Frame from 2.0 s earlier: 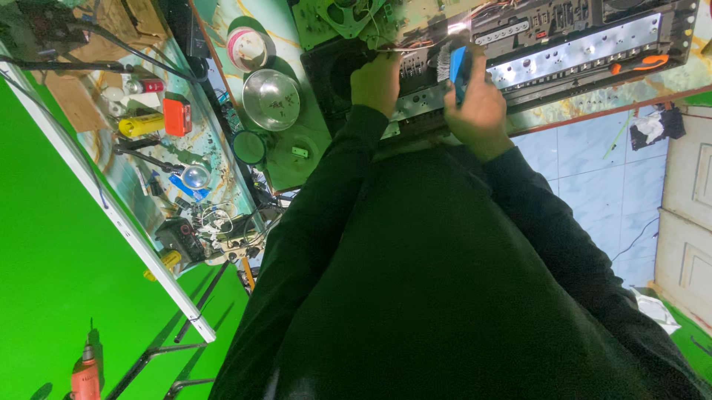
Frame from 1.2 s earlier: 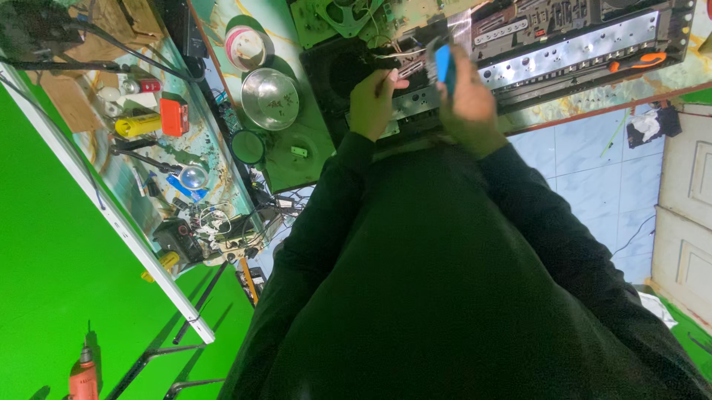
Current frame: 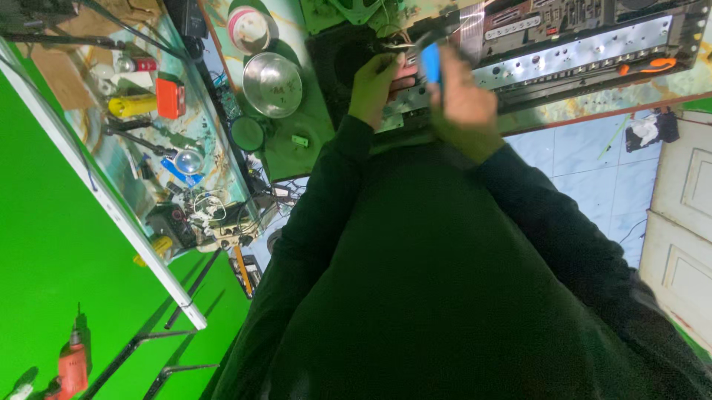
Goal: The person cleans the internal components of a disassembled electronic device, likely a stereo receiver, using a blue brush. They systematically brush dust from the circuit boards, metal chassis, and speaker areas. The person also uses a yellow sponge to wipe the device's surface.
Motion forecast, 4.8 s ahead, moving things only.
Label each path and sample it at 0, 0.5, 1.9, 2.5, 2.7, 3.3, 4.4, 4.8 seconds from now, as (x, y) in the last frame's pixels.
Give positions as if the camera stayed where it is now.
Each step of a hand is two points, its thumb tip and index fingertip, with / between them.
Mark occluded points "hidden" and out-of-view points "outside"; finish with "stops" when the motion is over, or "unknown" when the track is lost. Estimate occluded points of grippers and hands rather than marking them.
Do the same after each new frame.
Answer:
blue cleaning brush: (434, 73) (438, 68) (415, 74) (435, 63) (432, 67) (425, 65) (429, 61) (481, 67)
left hand: (398, 58)/(402, 62) (401, 61)/(405, 56) (395, 62)/(397, 50) (390, 58)/(392, 48) (390, 59)/(392, 48) (380, 56)/(380, 46) (388, 56)/(388, 48) (391, 49)/(381, 38)
right hand: (435, 82)/(452, 49) (437, 76)/(459, 41) (416, 82)/(431, 38) (439, 74)/(455, 31) (441, 72)/(453, 35) (438, 73)/(445, 33) (433, 70)/(445, 35) (480, 80)/(494, 39)

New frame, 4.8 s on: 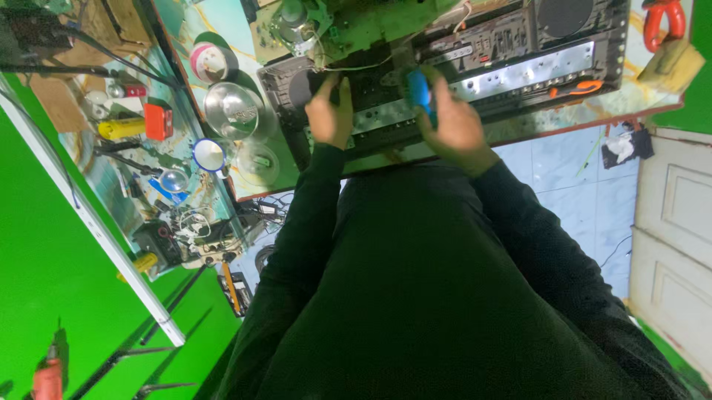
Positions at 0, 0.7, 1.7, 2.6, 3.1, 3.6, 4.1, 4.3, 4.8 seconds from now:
blue cleaning brush: (423, 98) (546, 69) (524, 52) (541, 45) (539, 45) (493, 46) (432, 64) (430, 59) (423, 73)
left hand: (344, 82)/(334, 71) (423, 65)/(422, 66) (454, 50)/(448, 51) (405, 68)/(366, 85) (393, 72)/(360, 77) (382, 76)/(354, 70) (382, 71)/(357, 65) (382, 72)/(364, 69) (384, 69)/(355, 56)
right hand: (422, 110)/(432, 73) (538, 84)/(553, 33) (530, 30)/(510, 25) (549, 19)/(525, 15) (544, 17)/(522, 15) (485, 63)/(489, 48) (434, 84)/(439, 39) (430, 76)/(436, 38) (434, 91)/(428, 58)

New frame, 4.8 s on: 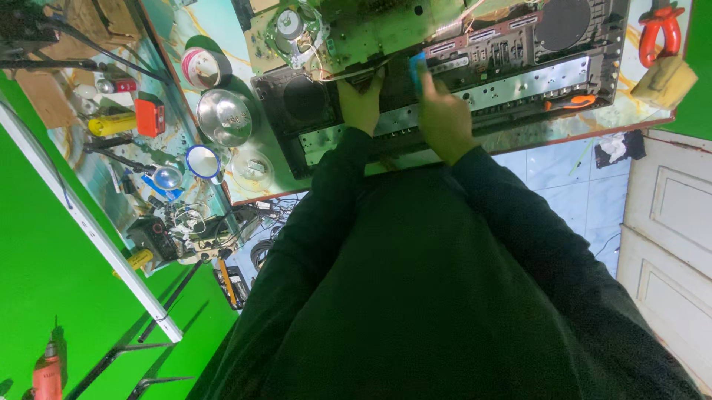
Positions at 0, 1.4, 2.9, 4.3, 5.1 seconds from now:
blue cleaning brush: (419, 80) (456, 86) (492, 67) (493, 70) (509, 87)
left hand: (380, 73)/(352, 58) (381, 77)/(357, 60) (387, 90)/(382, 88) (440, 76)/(441, 62) (438, 73)/(439, 42)
right hand: (430, 99)/(425, 65) (436, 84)/(456, 85) (495, 81)/(502, 66) (499, 103)/(494, 79) (507, 99)/(504, 77)

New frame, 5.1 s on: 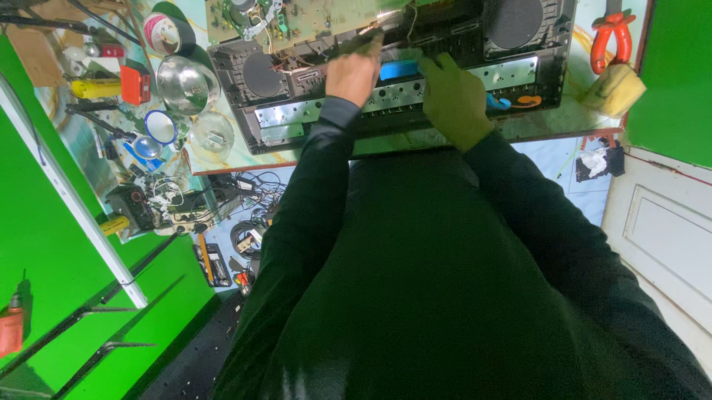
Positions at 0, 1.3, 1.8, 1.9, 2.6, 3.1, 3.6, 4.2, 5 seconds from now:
blue cleaning brush: (428, 73) (422, 71) (462, 56) (450, 57) (460, 47) (516, 32) (519, 42) (516, 31) (483, 59)
left hand: (377, 59)/(376, 27) (370, 64)/(372, 30) (369, 63)/(374, 43) (369, 62)/(373, 42) (367, 62)/(371, 42) (367, 61)/(371, 41) (382, 59)/(387, 40) (402, 51)/(400, 38) (407, 56)/(407, 38)
right hand: (427, 85)/(424, 63) (416, 81)/(413, 67) (456, 61)/(452, 40) (446, 61)/(442, 41) (456, 53)/(437, 27) (500, 38)/(514, 24) (493, 28)/(488, 26) (497, 38)/(514, 17) (484, 74)/(482, 46)

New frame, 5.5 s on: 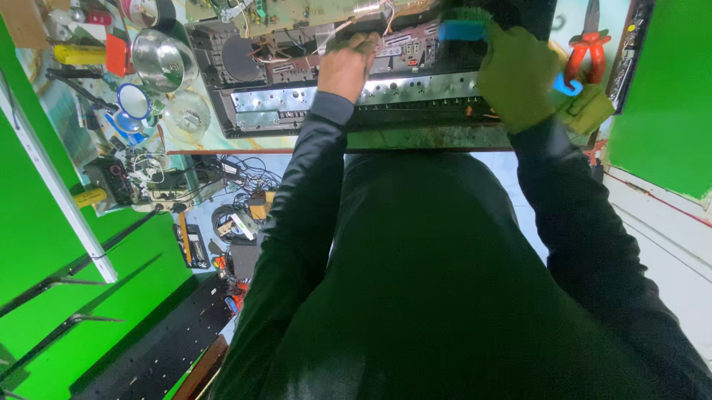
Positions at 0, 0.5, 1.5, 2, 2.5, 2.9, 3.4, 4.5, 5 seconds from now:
blue cleaning brush: (495, 44) (498, 38) (455, 54) (461, 59) (444, 84) (421, 80) (435, 75) (407, 86) (430, 72)
left hand: (371, 56)/(373, 36) (370, 52)/(369, 43) (362, 55)/(359, 57) (357, 50)/(367, 52) (357, 54)/(361, 52) (356, 53)/(364, 53) (365, 52)/(368, 50) (360, 38)/(368, 37) (361, 47)/(366, 34)
right hand: (483, 60)/(484, 35) (495, 50)/(504, 42) (441, 36)/(433, 43) (438, 46)/(435, 51) (441, 97)/(448, 73) (431, 82)/(411, 70) (421, 75)/(426, 53) (400, 80)/(404, 70) (408, 80)/(411, 67)

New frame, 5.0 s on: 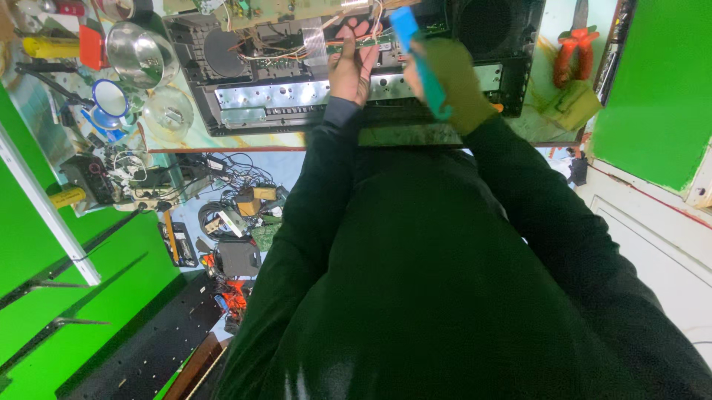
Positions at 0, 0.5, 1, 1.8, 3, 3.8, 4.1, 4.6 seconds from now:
blue cleaning brush: (421, 62) (424, 65) (454, 51) (406, 76) (378, 59) (340, 53) (321, 52) (319, 55)
narrow green circuit board: (384, 36) (384, 37) (383, 35) (378, 41) (362, 34) (342, 23) (333, 22) (332, 29)
left hand: (348, 37)/(354, 23) (345, 35)/(352, 23) (343, 35)/(348, 24) (347, 37)/(355, 25) (337, 62)/(345, 55) (287, 48)/(290, 33) (283, 41)/(291, 26) (287, 48)/(292, 24)
right hand: (398, 71)/(401, 57) (417, 72)/(418, 65) (430, 60)/(431, 56) (383, 85)/(385, 90) (360, 59)/(363, 54) (330, 49)/(334, 32) (305, 48)/(317, 29) (305, 46)/(316, 29)

